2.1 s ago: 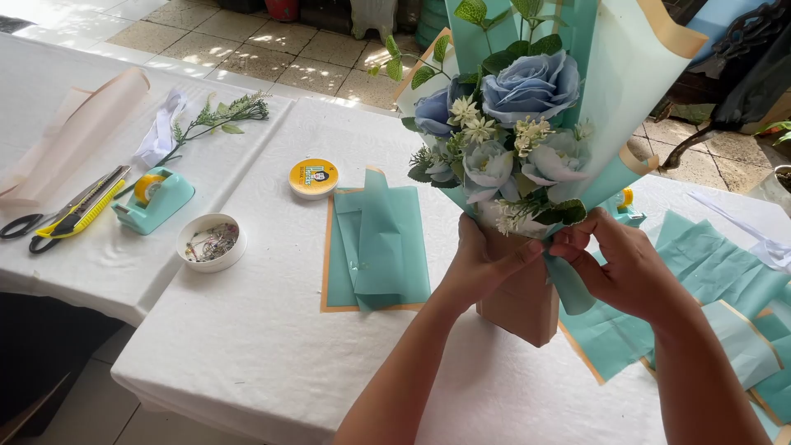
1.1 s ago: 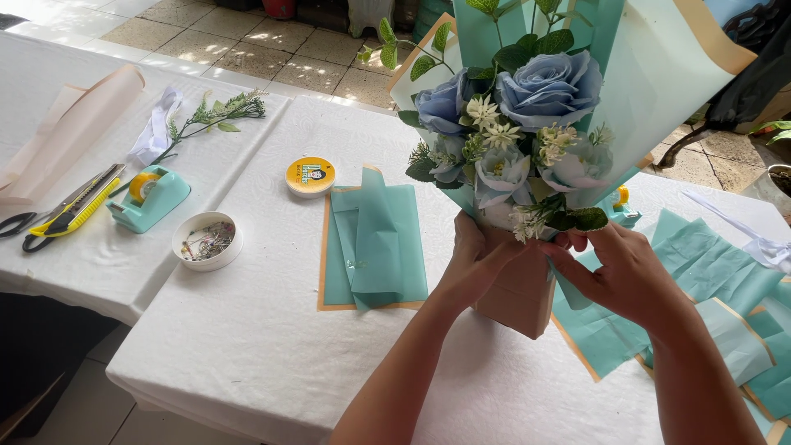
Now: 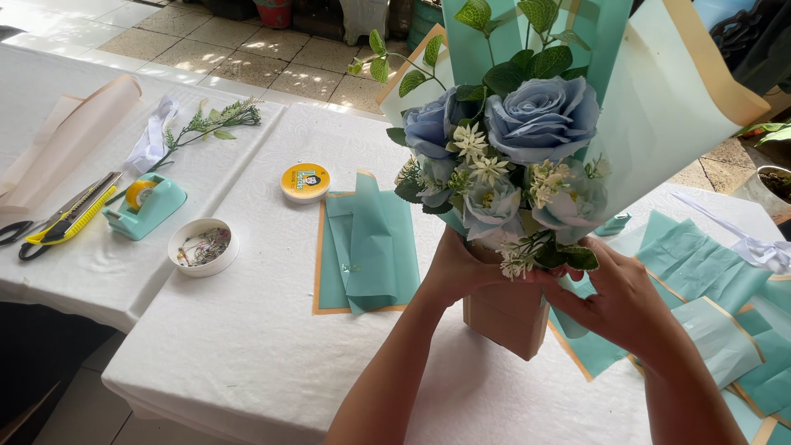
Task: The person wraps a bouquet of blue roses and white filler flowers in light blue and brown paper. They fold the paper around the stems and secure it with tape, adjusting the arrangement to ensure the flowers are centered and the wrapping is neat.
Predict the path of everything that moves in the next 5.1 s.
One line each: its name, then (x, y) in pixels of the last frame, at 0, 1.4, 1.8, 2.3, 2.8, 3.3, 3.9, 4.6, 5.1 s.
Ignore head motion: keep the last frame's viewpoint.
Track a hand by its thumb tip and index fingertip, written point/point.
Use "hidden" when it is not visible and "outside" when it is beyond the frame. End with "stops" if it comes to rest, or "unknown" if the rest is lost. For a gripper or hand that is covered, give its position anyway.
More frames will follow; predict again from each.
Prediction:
blue rose bouquet in teal paper with cardboard base: (519, 173) (490, 154) (500, 165) (476, 167) (517, 167) (525, 166) (526, 136) (526, 144) (521, 143)
left hand: (526, 273)/(500, 216) (523, 248)/(491, 237) (515, 253)/(491, 208) (509, 257)/(476, 206) (552, 249)/(479, 187) (534, 253)/(469, 203) (522, 198)/(460, 160) (525, 207)/(451, 165) (528, 208)/(473, 169)
right hand: (537, 281)/(564, 270) (570, 269)/(582, 245) (576, 271)/(557, 251) (538, 264)/(551, 244) (565, 263)/(567, 245) (555, 258)/(558, 250) (544, 216)/(546, 213) (552, 223)/(554, 219) (556, 237)/(552, 221)

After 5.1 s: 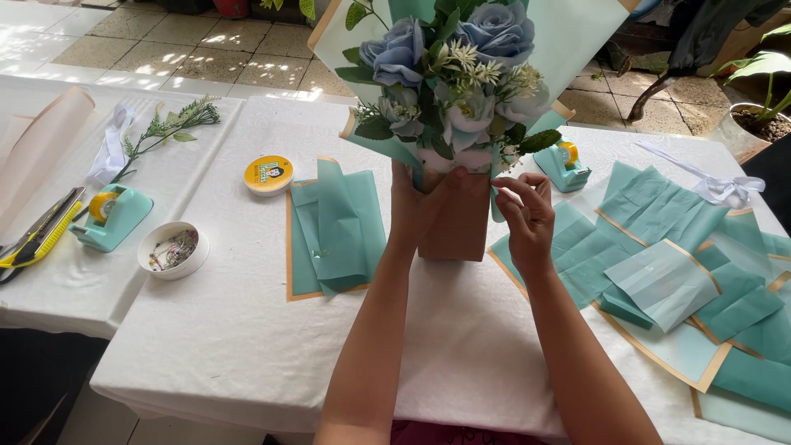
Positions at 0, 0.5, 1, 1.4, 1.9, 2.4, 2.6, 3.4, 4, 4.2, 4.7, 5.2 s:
blue rose bouquet in teal paper with cardboard base: (457, 105) (454, 102) (462, 103) (465, 105) (461, 102) (499, 87) (500, 86) (473, 98) (484, 96) (488, 86) (450, 101) (452, 105)
left hand: (469, 169)/(419, 137) (469, 183)/(399, 147) (475, 193)/(413, 150) (478, 193)/(412, 154) (467, 191)/(408, 154) (449, 171)/(440, 131) (330, 123)/(312, 94) (372, 96)/(350, 78) (357, 70)/(280, 52) (415, 186)/(371, 175) (502, 195)/(408, 170) (491, 196)/(394, 163)
right hand: (501, 194)/(497, 179) (495, 193)/(491, 183) (501, 193)/(499, 184) (493, 195)/(500, 180) (465, 221)/(497, 173) (499, 210)/(538, 166) (499, 212)/(541, 164) (487, 220)/(519, 179) (489, 218)/(525, 177) (487, 214)/(531, 166) (477, 223)/(504, 181) (471, 230)/(495, 183)

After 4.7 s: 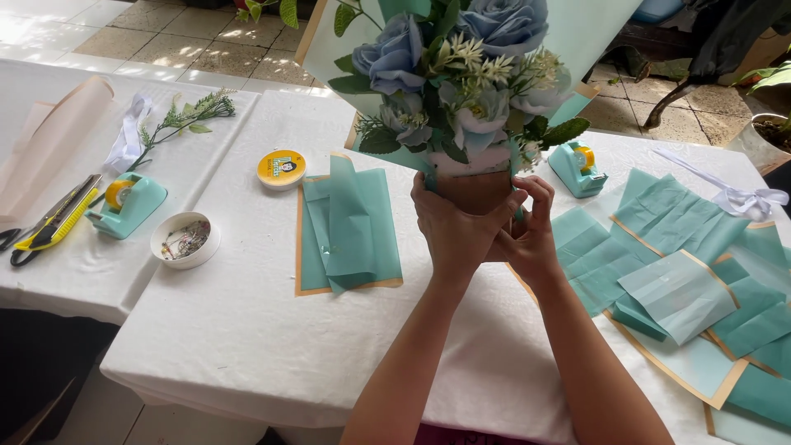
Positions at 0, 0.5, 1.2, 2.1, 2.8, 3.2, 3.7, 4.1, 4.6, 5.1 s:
blue rose bouquet in teal paper with cardboard base: (467, 101) (469, 105) (465, 108) (424, 110) (449, 120) (485, 130) (498, 129) (513, 135) (491, 123) (474, 120)
left hand: (517, 197)/(422, 169) (505, 198)/(408, 161) (492, 200)/(407, 164) (479, 195)/(386, 167) (486, 202)/(407, 182) (487, 207)/(410, 181) (493, 205)/(423, 186) (489, 207)/(412, 175) (479, 199)/(406, 176) (496, 205)/(401, 167)
right hand: (489, 225)/(518, 184) (483, 232)/(508, 185) (509, 218)/(526, 181) (498, 203)/(499, 203) (509, 203)/(502, 201) (515, 207)/(527, 213) (525, 208)/(543, 218) (532, 210)/(543, 218) (489, 206)/(495, 248) (480, 191)/(503, 209)

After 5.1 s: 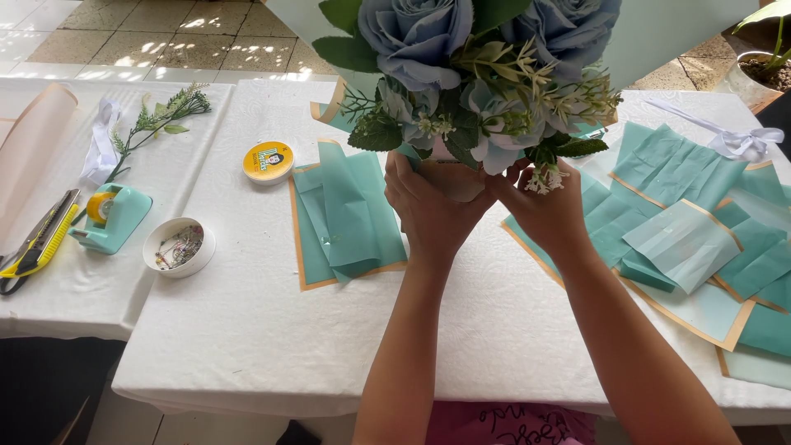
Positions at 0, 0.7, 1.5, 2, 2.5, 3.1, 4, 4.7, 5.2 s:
blue rose bouquet in teal paper with cardboard base: (470, 87) (482, 101) (521, 155) (495, 186) stops
left hand: (501, 175)/(398, 146) (514, 198)/(458, 143) (468, 230)/(432, 197) (467, 227)/(381, 166) (466, 226)/(381, 168) (470, 222)/(420, 184) (470, 222)/(400, 165) stops
right hand: (483, 163)/(508, 179) (539, 183)/(522, 132) (591, 290)/(642, 191) (607, 290)/(622, 213) (644, 267)/(624, 202) (589, 131)/(589, 136) (606, 136)/(603, 141) (607, 150)/(606, 151) (607, 152)/(601, 156)

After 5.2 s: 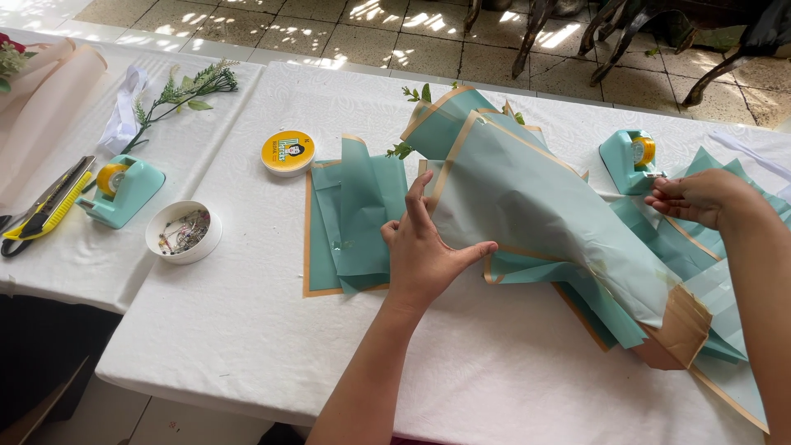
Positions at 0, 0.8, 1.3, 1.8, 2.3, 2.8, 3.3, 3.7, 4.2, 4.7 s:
blue rose bouquet in teal paper with cardboard base: (535, 216) (535, 216) (535, 216) (521, 206) (522, 205) (527, 200) (522, 212) (540, 219) (551, 196) (527, 68)
left hand: (497, 250)/(430, 178) (496, 253)/(431, 177) (493, 251)/(428, 176) (491, 250)/(427, 179) (483, 233)/(429, 180) (475, 222)/(450, 188) (459, 221)/(436, 192) (420, 199)/(394, 169) (471, 328)/(452, 300) (561, 234)/(526, 164)
right hand: (660, 187)/(652, 189) (651, 190)/(651, 193) (548, 254)/(546, 236) (514, 241)/(516, 246) (501, 239)/(506, 242) (503, 237)/(510, 219) (514, 241)/(543, 192) (652, 285)/(657, 224) (642, 328)/(681, 243) (565, 241)/(553, 201)

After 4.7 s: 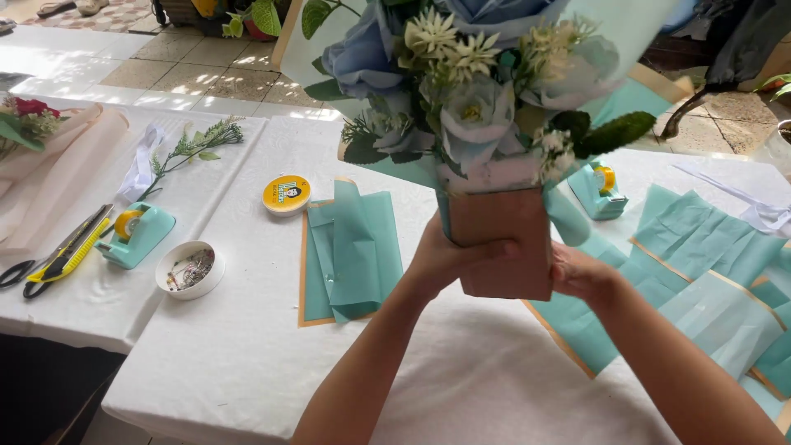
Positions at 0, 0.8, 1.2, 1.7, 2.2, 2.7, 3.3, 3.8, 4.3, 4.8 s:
blue rose bouquet in teal paper with cardboard base: (488, 117) (507, 116) (511, 117) (514, 120) (515, 121) (513, 120) stops
left hand: (516, 256)/(488, 197) (502, 222)/(473, 195) (503, 223)/(471, 197) (506, 226)/(478, 196) stops
right hand: (535, 265)/(526, 230) (612, 140)/(610, 139) (613, 133)/(612, 141) (621, 135)/(631, 159) (615, 144)/(643, 75) (617, 135)/(631, 84) (622, 139)/(630, 90) (620, 142)/(648, 122) (623, 138)/(640, 125) (627, 136)/(647, 132)

